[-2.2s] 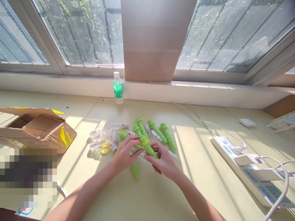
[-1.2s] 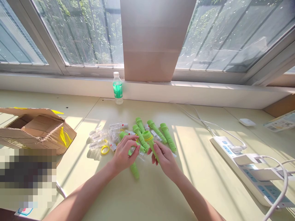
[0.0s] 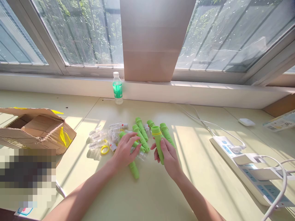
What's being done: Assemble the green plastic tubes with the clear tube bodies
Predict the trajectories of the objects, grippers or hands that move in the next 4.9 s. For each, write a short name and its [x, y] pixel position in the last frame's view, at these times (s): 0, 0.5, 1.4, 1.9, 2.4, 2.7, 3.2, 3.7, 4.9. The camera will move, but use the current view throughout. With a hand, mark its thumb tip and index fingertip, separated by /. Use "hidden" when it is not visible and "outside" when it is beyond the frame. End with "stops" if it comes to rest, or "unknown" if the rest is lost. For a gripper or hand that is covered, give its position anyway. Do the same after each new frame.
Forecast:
left hand: [139, 146]/[140, 139] [140, 146]/[141, 136] [141, 147]/[139, 139] [140, 146]/[139, 140] [141, 146]/[140, 141] [140, 146]/[137, 141] [140, 146]/[137, 135] [140, 146]/[137, 139] [134, 136]/[133, 131]

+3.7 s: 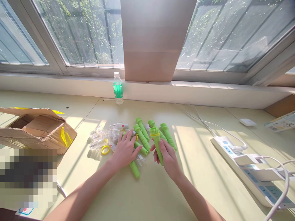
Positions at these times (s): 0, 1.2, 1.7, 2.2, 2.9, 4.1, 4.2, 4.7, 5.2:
green plastic tube with yellow collar: [157, 144] [157, 144] [157, 144] [157, 143] [152, 145] [151, 148] [152, 148] [155, 147] [155, 147]
small white insert with red tip: hidden hidden [131, 130] [132, 128] [141, 133] [144, 131] [144, 131] [148, 129] [149, 128]
clear tube body: [116, 126] [119, 122] [119, 118] stops
left hand: [141, 146]/[137, 139] [135, 136]/[134, 131] [134, 133]/[132, 125] [134, 130]/[133, 123] [143, 130]/[143, 127] [149, 132]/[146, 126] [150, 132]/[148, 125] [125, 117]/[121, 114] [115, 122]/[120, 120]
right hand: [160, 141]/[153, 144] [160, 140]/[154, 145] [160, 140]/[154, 146] [160, 141]/[153, 144] [151, 147]/[151, 142] [153, 147]/[149, 153] [154, 147]/[149, 155] [157, 145]/[151, 151] [158, 145]/[153, 152]

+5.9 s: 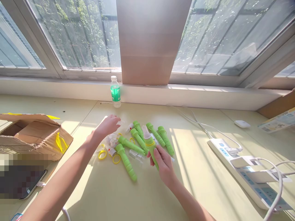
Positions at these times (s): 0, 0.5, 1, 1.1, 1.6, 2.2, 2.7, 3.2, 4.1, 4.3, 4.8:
green plastic tube with yellow collar: [153, 152] [150, 151] [147, 153] [147, 152] [147, 142] [147, 138] [150, 138] [149, 138] [145, 141] [144, 144] [146, 134]
small white insert with red tip: [146, 132] [139, 136] [133, 144] [132, 143] [129, 139] [132, 133] [135, 133] [135, 132] [131, 133] [131, 135] [129, 131]
clear tube body: [118, 123] [126, 123] [129, 141] [128, 141] [122, 138] [126, 131] [128, 130] [127, 129] [127, 132] [127, 133] [125, 129]
left hand: [120, 125]/[122, 123] [124, 119]/[125, 121] [132, 137]/[132, 138] [130, 138]/[130, 139] [125, 142]/[128, 136] [130, 125]/[131, 131] [134, 133]/[135, 125] [135, 127]/[133, 127] [133, 120]/[128, 126] [133, 122]/[128, 124] [122, 111]/[126, 125]
right hand: [155, 149]/[151, 157] [150, 151]/[147, 152] [145, 157]/[145, 150] [145, 155]/[144, 150] [148, 145]/[148, 143] [146, 141]/[145, 139] [149, 140]/[147, 139] [149, 138]/[148, 145] [145, 142]/[143, 144] [143, 142]/[149, 153] [149, 137]/[143, 132]

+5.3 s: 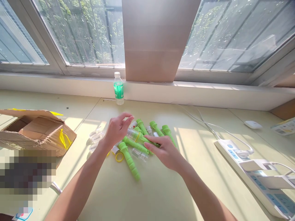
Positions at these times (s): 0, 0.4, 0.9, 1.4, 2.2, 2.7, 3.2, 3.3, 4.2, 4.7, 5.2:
green plastic tube with yellow collar: [148, 141] [149, 136] [143, 144] [145, 142] [143, 154] [142, 140] [137, 151] [139, 156] [146, 145] [161, 160] [166, 165]
small white insert with red tip: [133, 133] [132, 132] [131, 135] [131, 132] [127, 139] [128, 131] [126, 137] [125, 137] [135, 136] [144, 146] [156, 150]
clear tube body: [132, 133] [130, 131] [130, 134] [129, 131] [126, 137] [126, 130] [124, 136] [124, 136] [133, 136] [142, 145] [154, 147]
left hand: [132, 118]/[132, 121] [130, 112]/[131, 124] [133, 116]/[128, 123] [129, 113]/[129, 122] [129, 117]/[123, 124] [127, 110]/[125, 123] [132, 115]/[125, 121] [132, 116]/[124, 121] [138, 124]/[134, 126] [135, 125]/[133, 128] [139, 125]/[131, 130]
right hand: [146, 143]/[141, 142] [151, 137]/[144, 133] [141, 144]/[142, 148] [141, 144]/[141, 147] [138, 149]/[136, 159] [145, 142]/[141, 134] [133, 150]/[136, 159] [133, 152]/[136, 160] [141, 147]/[141, 147] [159, 161]/[157, 160] [165, 168]/[168, 169]

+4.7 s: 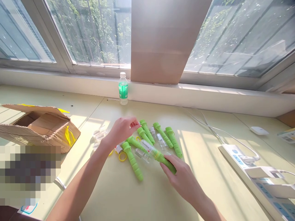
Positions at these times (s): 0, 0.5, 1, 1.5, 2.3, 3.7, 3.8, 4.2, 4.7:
green plastic tube with yellow collar: [165, 162] [170, 168] [168, 168] [188, 140] [184, 139] hidden hidden [191, 143] [191, 143]
green plastic tube: [174, 141] [174, 141] [174, 141] [174, 141] [174, 141] [173, 124] [178, 119] [162, 126] [169, 125]
small white insert with red tip: [147, 147] [159, 151] [157, 150] [181, 128] [179, 130] hidden hidden [181, 131] [181, 131]
clear tube body: [146, 145] [158, 149] [156, 149] [181, 127] [178, 129] hidden hidden [180, 130] [180, 130]
yellow plastic ring: [138, 139] [138, 139] [138, 139] [138, 139] [138, 139] [143, 133] [144, 133] [149, 132] [154, 137]
left hand: [141, 125]/[138, 129] [144, 126]/[136, 130] [140, 125]/[139, 125] [141, 126]/[139, 128] [139, 127]/[136, 129] [140, 137]/[144, 134] [142, 134]/[146, 132] [147, 131]/[149, 132] [155, 135]/[154, 138]
right hand: [163, 163]/[161, 161] [169, 170]/[171, 171] [167, 169]/[170, 172] [185, 144]/[190, 149] [177, 142]/[175, 139] [170, 131]/[174, 128] [171, 126]/[173, 124] [154, 134]/[161, 135] [156, 135]/[160, 134]

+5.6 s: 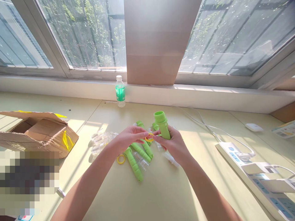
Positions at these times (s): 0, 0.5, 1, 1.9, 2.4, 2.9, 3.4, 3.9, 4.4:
green plastic tube: [163, 125] [161, 126] [155, 132] [153, 136] stops
yellow plastic ring: [149, 138] [145, 137] [140, 129] [141, 129] [141, 130] [140, 131] [140, 131] [143, 128] [141, 130]
left hand: [152, 134]/[151, 138] [148, 135]/[148, 137] [142, 127]/[140, 127] [146, 136]/[141, 131] [146, 136]/[141, 132] [145, 137]/[142, 131] [147, 136]/[141, 132] [147, 133]/[143, 133] [146, 136]/[142, 130]
right hand: [152, 136]/[156, 135] [153, 134]/[157, 137] [153, 135]/[155, 142] [153, 141]/[152, 139] [153, 142]/[151, 140] [153, 143]/[151, 142] [153, 143]/[154, 147] [154, 140]/[153, 145] [155, 142]/[153, 145]

